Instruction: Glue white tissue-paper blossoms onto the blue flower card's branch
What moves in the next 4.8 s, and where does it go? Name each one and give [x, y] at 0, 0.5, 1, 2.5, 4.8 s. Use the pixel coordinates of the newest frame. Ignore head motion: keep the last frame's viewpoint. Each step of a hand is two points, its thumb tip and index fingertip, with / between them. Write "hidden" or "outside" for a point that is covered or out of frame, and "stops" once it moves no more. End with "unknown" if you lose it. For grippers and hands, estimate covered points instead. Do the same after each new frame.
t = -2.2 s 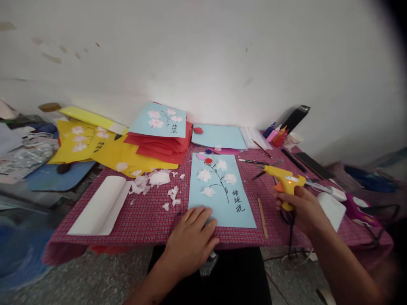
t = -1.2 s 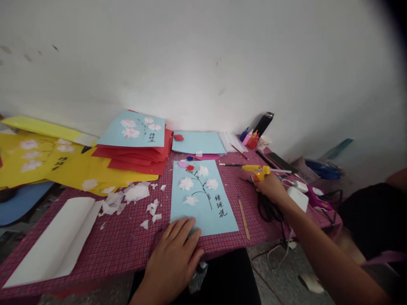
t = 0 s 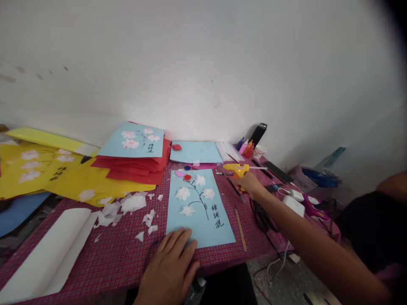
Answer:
yellow hot glue gun: [238, 169] [252, 190] [221, 216] [214, 215] [206, 219]
left hand: [193, 261]/[198, 243] [197, 262]/[198, 243] [197, 263]/[198, 244] [197, 245]/[197, 228] [191, 253]/[190, 239]
right hand: [233, 181]/[236, 181] [245, 199]/[244, 200] [216, 228]/[214, 227] [212, 223]/[207, 220] [203, 226]/[201, 224]

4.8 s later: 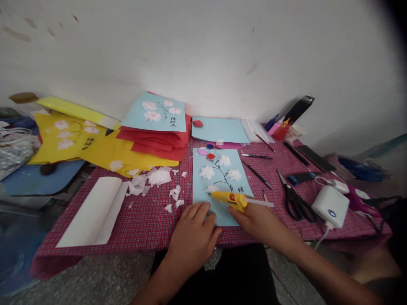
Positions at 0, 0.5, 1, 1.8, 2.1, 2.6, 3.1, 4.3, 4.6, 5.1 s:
yellow hot glue gun: [233, 200] [233, 200] [240, 199] [252, 197] [281, 180] [268, 166] [281, 160] [268, 167] stops
black pen: [258, 175] [258, 175] [258, 175] [258, 175] [258, 175] [258, 175] [253, 167] [258, 173] stops
left hand: [218, 229]/[217, 217] [218, 229]/[217, 217] [218, 229]/[217, 217] [217, 228]/[216, 217] [216, 227]/[217, 217] [214, 227]/[217, 218] [269, 183]/[267, 182] [269, 194]/[271, 193] [242, 261]/[248, 253] [170, 207]/[179, 202]

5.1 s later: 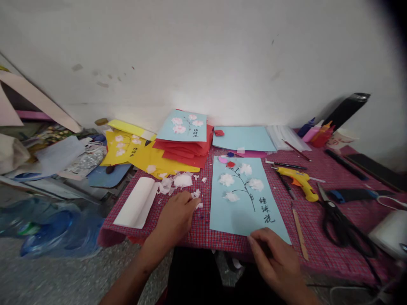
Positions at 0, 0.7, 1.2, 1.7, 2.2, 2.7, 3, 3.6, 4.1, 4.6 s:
small white tissue-paper piece: [199, 205] [210, 213] [226, 233] [230, 235] [231, 239] [233, 230] [239, 205] [236, 199] stops
left hand: [190, 207]/[199, 204] [209, 213]/[212, 214] [223, 232]/[230, 234] [228, 238]/[232, 237] [231, 239]/[231, 237] [231, 241]/[234, 234] [232, 248]/[240, 245] [234, 247]/[237, 240] [235, 248]/[237, 242] [184, 210]/[186, 205]
right hand: [252, 240]/[252, 242] [245, 238]/[245, 237] [229, 234]/[229, 233] [234, 238]/[235, 244] [239, 247]/[230, 238] [243, 233]/[240, 237] [244, 206]/[242, 209] [240, 202]/[239, 205] [239, 201]/[238, 203] [240, 225]/[240, 224]

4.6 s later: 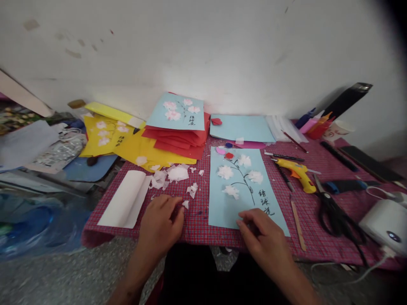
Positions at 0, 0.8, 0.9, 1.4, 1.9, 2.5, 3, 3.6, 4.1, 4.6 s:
small white tissue-paper piece: [186, 204] [222, 229] [226, 232] [230, 235] [225, 204] [227, 190] [226, 191] stops
small white tissue-paper piece: [193, 194] [193, 194] [193, 194] [193, 194] hidden hidden hidden [193, 193] [198, 198] [229, 227]
left hand: [181, 206]/[182, 200] [217, 226]/[222, 230] [222, 230]/[226, 234] [228, 240]/[236, 236] [223, 206]/[226, 207] [225, 195]/[226, 197] [225, 195]/[227, 194] [192, 197]/[188, 197] [195, 200]/[195, 205] [224, 227]/[226, 231]
right hand: [241, 221]/[240, 219] [230, 234]/[226, 220] [229, 236]/[226, 226] [232, 234]/[232, 235] [253, 219]/[249, 217] [251, 221]/[247, 222] [251, 221]/[247, 222] [249, 222]/[246, 222] [248, 224]/[245, 224] [232, 230]/[229, 230]

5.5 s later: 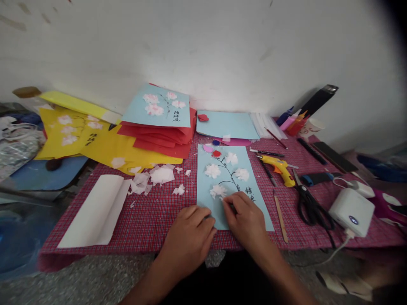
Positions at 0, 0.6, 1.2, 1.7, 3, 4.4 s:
small white tissue-paper piece: [179, 190] [179, 190] [179, 190] [179, 190] [180, 190] [193, 216]
left hand: [213, 229]/[216, 225] [214, 229]/[216, 226] [214, 228]/[218, 221] [214, 229]/[218, 221] [177, 194]/[179, 196] [188, 218]/[192, 220]
right hand: [227, 202]/[224, 204] [228, 200]/[225, 202] [226, 198]/[224, 201] [225, 198]/[222, 201] [232, 215]/[232, 211] [198, 219]/[190, 200]

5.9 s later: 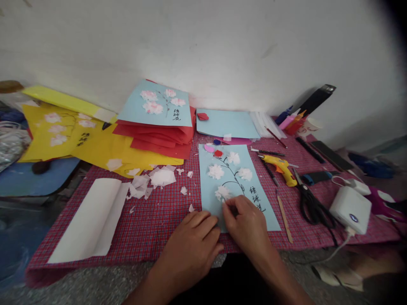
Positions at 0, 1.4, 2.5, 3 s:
left hand: [223, 246]/[222, 236] [221, 241]/[225, 233] [186, 220]/[188, 209] [191, 213]/[190, 216]
right hand: [227, 203]/[227, 208] [245, 212]/[243, 213] [245, 216]/[242, 216] [247, 219]/[244, 217]

